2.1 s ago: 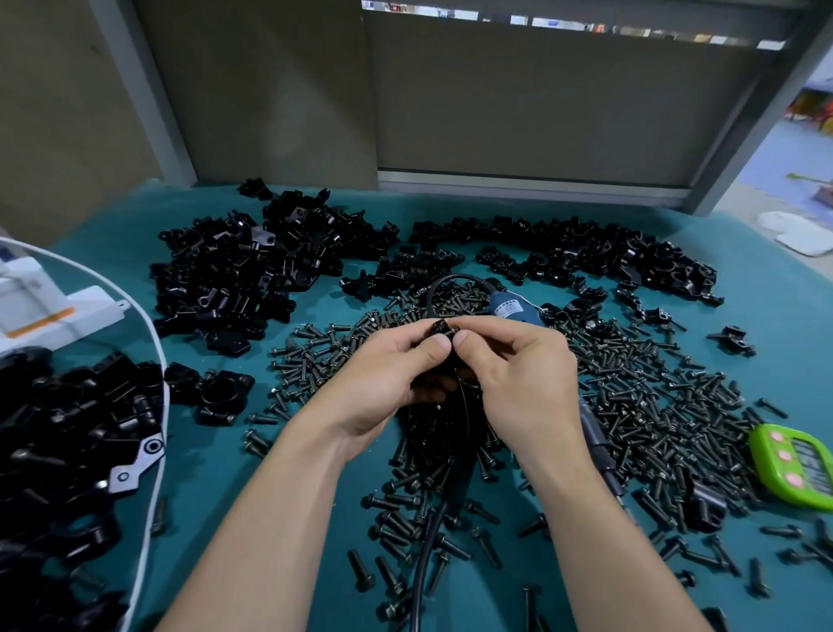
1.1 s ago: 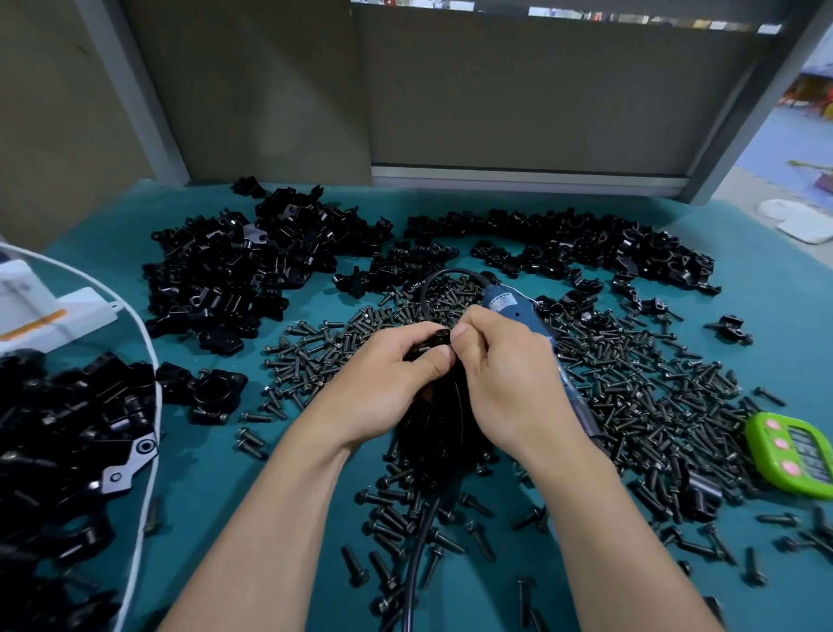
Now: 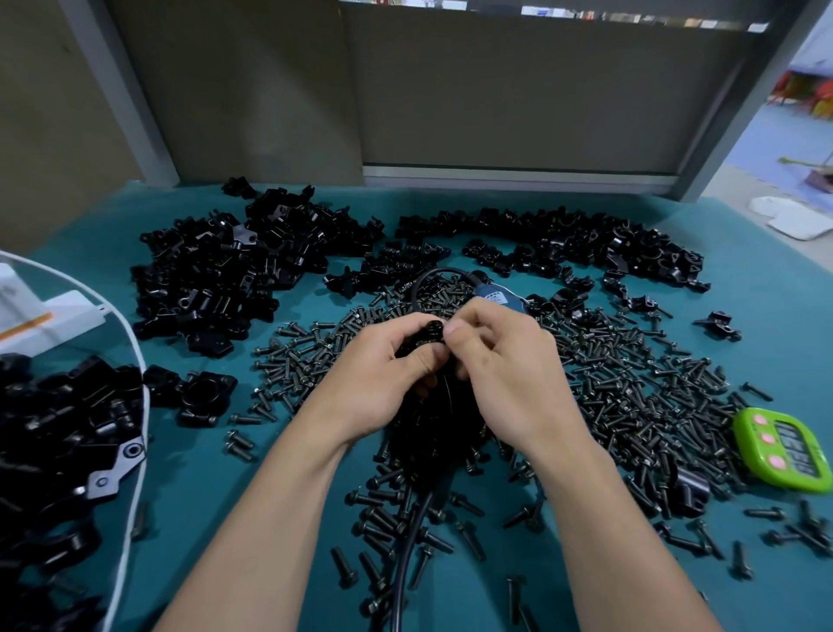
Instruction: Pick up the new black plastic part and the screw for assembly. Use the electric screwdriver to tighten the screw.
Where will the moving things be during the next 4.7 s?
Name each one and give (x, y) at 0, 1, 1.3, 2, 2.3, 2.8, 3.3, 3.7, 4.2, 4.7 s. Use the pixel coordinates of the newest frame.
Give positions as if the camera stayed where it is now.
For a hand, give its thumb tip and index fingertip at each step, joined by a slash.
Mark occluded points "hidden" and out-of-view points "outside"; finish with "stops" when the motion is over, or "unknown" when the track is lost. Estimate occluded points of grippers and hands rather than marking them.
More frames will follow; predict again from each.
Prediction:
blue electric screwdriver: (508, 305) (508, 305) (517, 336) (591, 287) (590, 278) (582, 263) (575, 263) (569, 264) (563, 264) (569, 248)
black plastic ring clamp: (424, 337) (430, 347) (398, 325) (401, 336) (410, 338) (407, 342) (402, 347) (399, 346) (400, 345) (412, 354)
dark metal screw: (441, 330) (422, 320) (417, 318) (418, 327) (430, 330) (423, 338) hidden hidden hidden hidden
left hand: (448, 342)/(467, 331) (451, 353)/(472, 341) (413, 326)/(429, 318) (420, 328)/(427, 326) (430, 340)/(434, 339) (430, 347)/(435, 346) (428, 361)/(423, 349) (424, 367)/(423, 348) (427, 367)/(422, 346) (439, 377)/(425, 368)
right hand: (452, 320)/(454, 354) (453, 314)/(472, 377) (498, 355)/(530, 324) (563, 251)/(581, 259) (565, 249)/(584, 256) (549, 237)/(571, 243) (536, 242)/(559, 246) (530, 243)/(552, 247) (529, 241)/(550, 246) (534, 233)/(553, 217)

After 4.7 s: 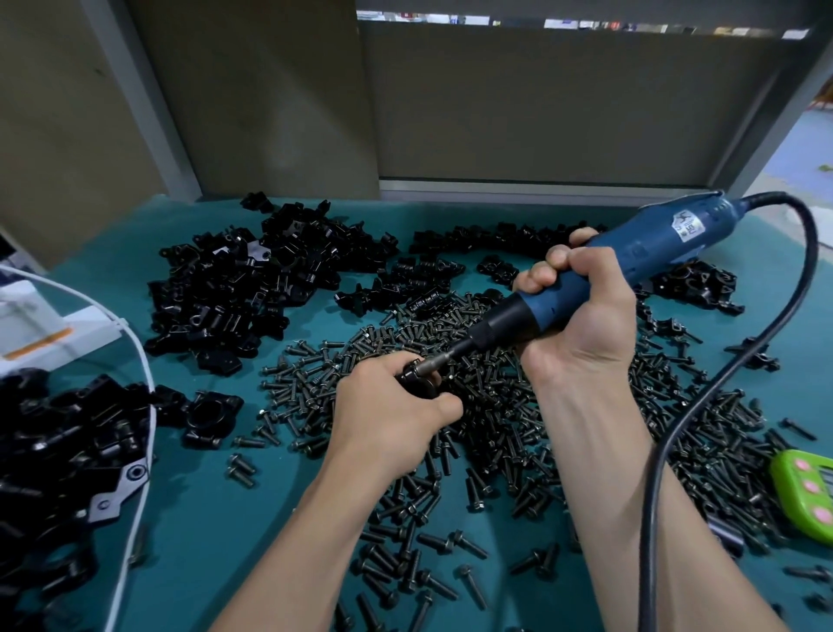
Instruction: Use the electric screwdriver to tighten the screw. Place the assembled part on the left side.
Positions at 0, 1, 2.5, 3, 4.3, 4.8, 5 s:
blue electric screwdriver: (586, 276) (505, 297) (452, 321) stops
black plastic ring clamp: (419, 379) (342, 319) (344, 329) (336, 332) (421, 348) (428, 362) (430, 367)
left hand: (448, 404)/(432, 395) (369, 319)/(367, 306) (379, 324)/(371, 339) (368, 321)/(353, 339) (464, 366)/(459, 356) (457, 383)/(456, 362) (450, 382)/(460, 364)
right hand: (549, 257)/(569, 241) (495, 280)/(511, 276) (453, 475)/(444, 443) (445, 506)/(452, 483) (476, 326)/(474, 340) (467, 346)/(472, 375) (466, 331)/(496, 392)

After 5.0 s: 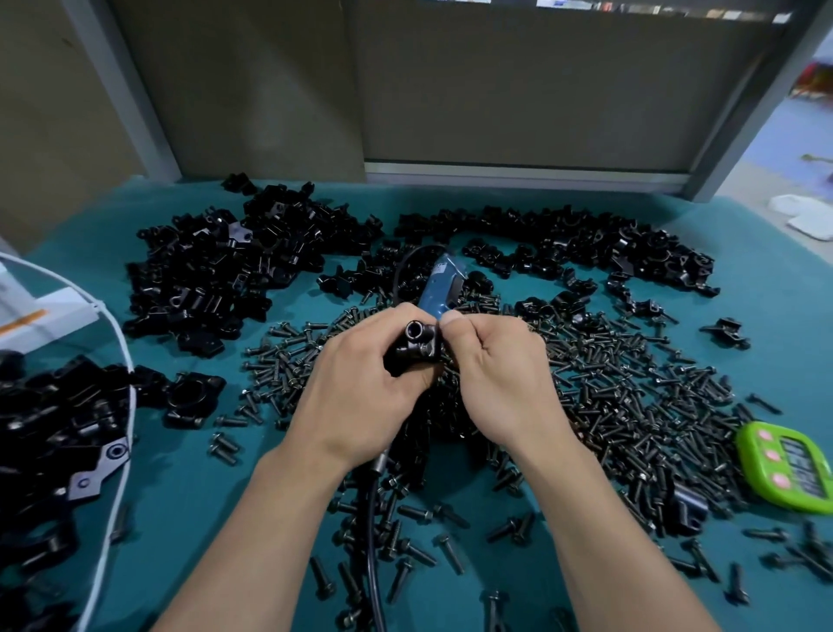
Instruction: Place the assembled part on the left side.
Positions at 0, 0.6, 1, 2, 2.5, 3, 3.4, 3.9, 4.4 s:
blue electric screwdriver: (436, 297) (436, 297) (436, 297) (420, 327) (458, 314) (526, 264) (580, 244) (585, 268) (587, 256)
black plastic ring clamp: (411, 345) (429, 349) (416, 344) (292, 307) (281, 312) (301, 312) (374, 338) (390, 354) (396, 356)
dark metal screw: (443, 335) (455, 340) (442, 343) hidden hidden hidden (400, 345) (418, 361) (417, 358)
left hand: (431, 360)/(440, 342) (451, 371)/(440, 352) (438, 363)/(422, 353) (336, 294)/(325, 303) (326, 307)/(308, 307) (342, 316)/(329, 316) (399, 347)/(376, 369) (401, 393)/(392, 385) (406, 396)/(405, 385)
right hand: (447, 310)/(476, 369) (458, 322)/(463, 360) (454, 327)/(450, 364) (407, 316)/(442, 336) (447, 321)/(453, 317) (476, 304)/(484, 265) (521, 239)/(547, 221) (533, 252)/(563, 240) (525, 247)/(560, 234)

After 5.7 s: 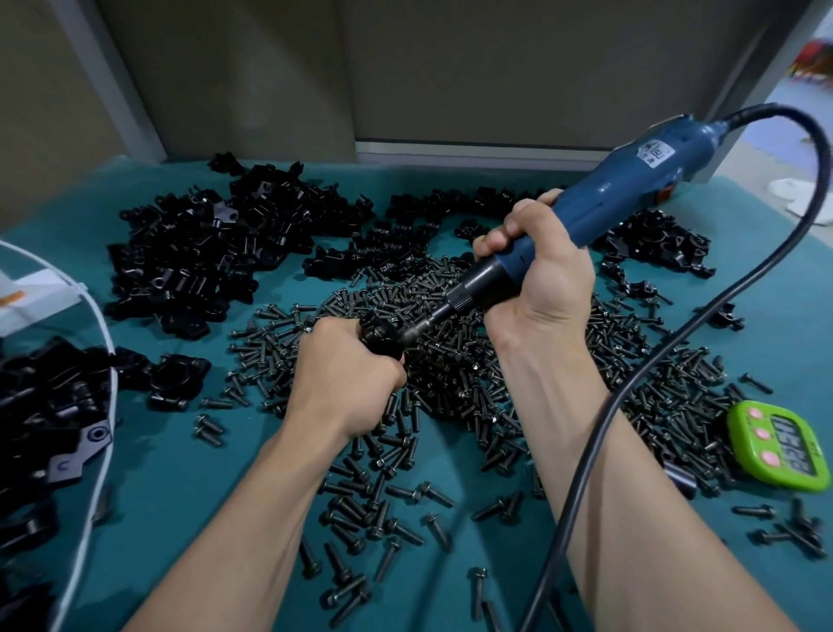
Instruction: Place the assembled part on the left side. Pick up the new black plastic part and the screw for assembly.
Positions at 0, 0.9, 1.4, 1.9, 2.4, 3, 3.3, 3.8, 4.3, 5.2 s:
blue electric screwdriver: (573, 222) (572, 220) (558, 248) (561, 268) (535, 285) (503, 294) (517, 325) stops
black plastic ring clamp: (381, 335) (383, 341) (383, 343) (378, 328) (294, 290) (365, 307) (407, 333) outside outside hidden
left hand: (391, 381)/(380, 369) (395, 385)/(400, 369) (383, 379)/(379, 369) (356, 345)/(371, 315) (327, 321)/(336, 316) (390, 310)/(388, 283) (407, 356)/(428, 293) (28, 386)/outside outside (282, 278)/(256, 243)
right hand: (497, 216)/(534, 203) (499, 210)/(529, 187) (506, 228)/(523, 204) (514, 228)/(534, 228) (501, 276)/(531, 251) (468, 289)/(498, 304) (408, 319)/(389, 301) (39, 390)/(38, 350) outside (319, 269)/(310, 212)

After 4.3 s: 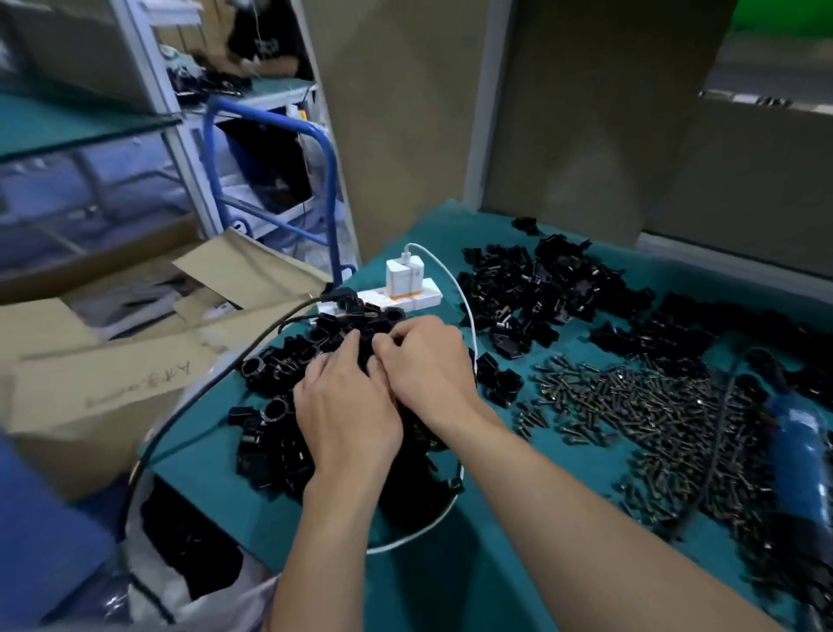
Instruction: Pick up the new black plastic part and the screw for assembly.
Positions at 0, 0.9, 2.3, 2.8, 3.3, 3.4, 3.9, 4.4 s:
black plastic clamp half with tab: hidden hidden (706, 441) (721, 428) (688, 401) (712, 399) (725, 412) (699, 413)
left hand: (366, 352)/(348, 328) (590, 342)/(577, 309) (720, 463)/(758, 408) (754, 454)/(768, 428) (656, 362)/(704, 384) (677, 367)/(710, 378) (711, 443)/(716, 359) (712, 430)/(743, 415)
right hand: (381, 338)/(381, 360) (605, 339)/(609, 292) (727, 446)/(746, 418) (745, 440)/(742, 406) (800, 421)/(796, 420) (709, 423)/(730, 413) (751, 420)/(737, 421) (728, 430)/(715, 443)

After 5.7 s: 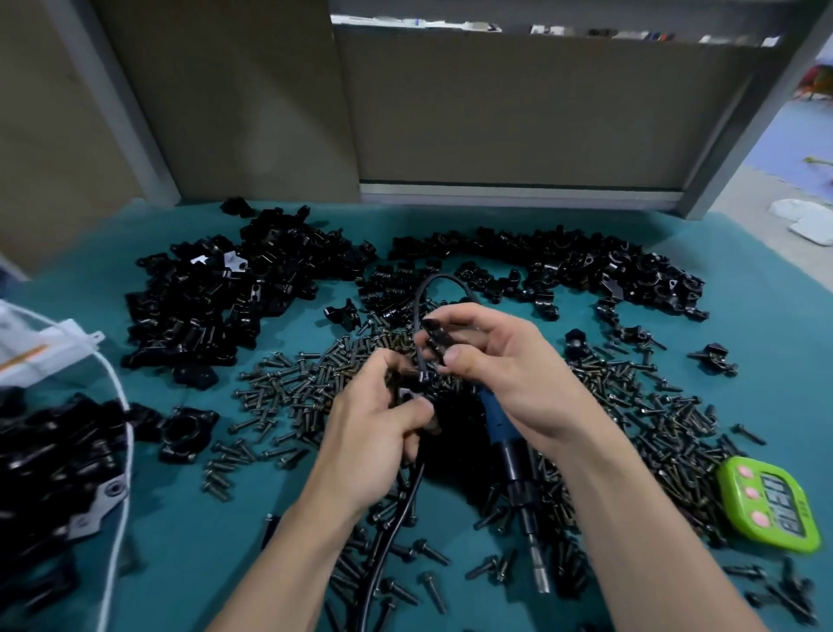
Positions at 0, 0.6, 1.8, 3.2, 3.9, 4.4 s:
black plastic clamp half with tab: (409, 391) (396, 379) (377, 381) (384, 371) (389, 393) (393, 404)
small black plastic clamp half: (439, 339) (420, 363) (420, 367) (396, 349) (393, 358) (394, 365)
left hand: (426, 397)/(424, 370) (407, 370)/(411, 373) (373, 350)/(414, 355) (415, 368)/(403, 321) (383, 354)/(402, 330) (400, 363)/(396, 313)
right hand: (444, 358)/(426, 324) (432, 383)/(413, 350) (414, 403)/(417, 351) (411, 333)/(406, 330) (401, 373)/(391, 350) (402, 378)/(397, 357)

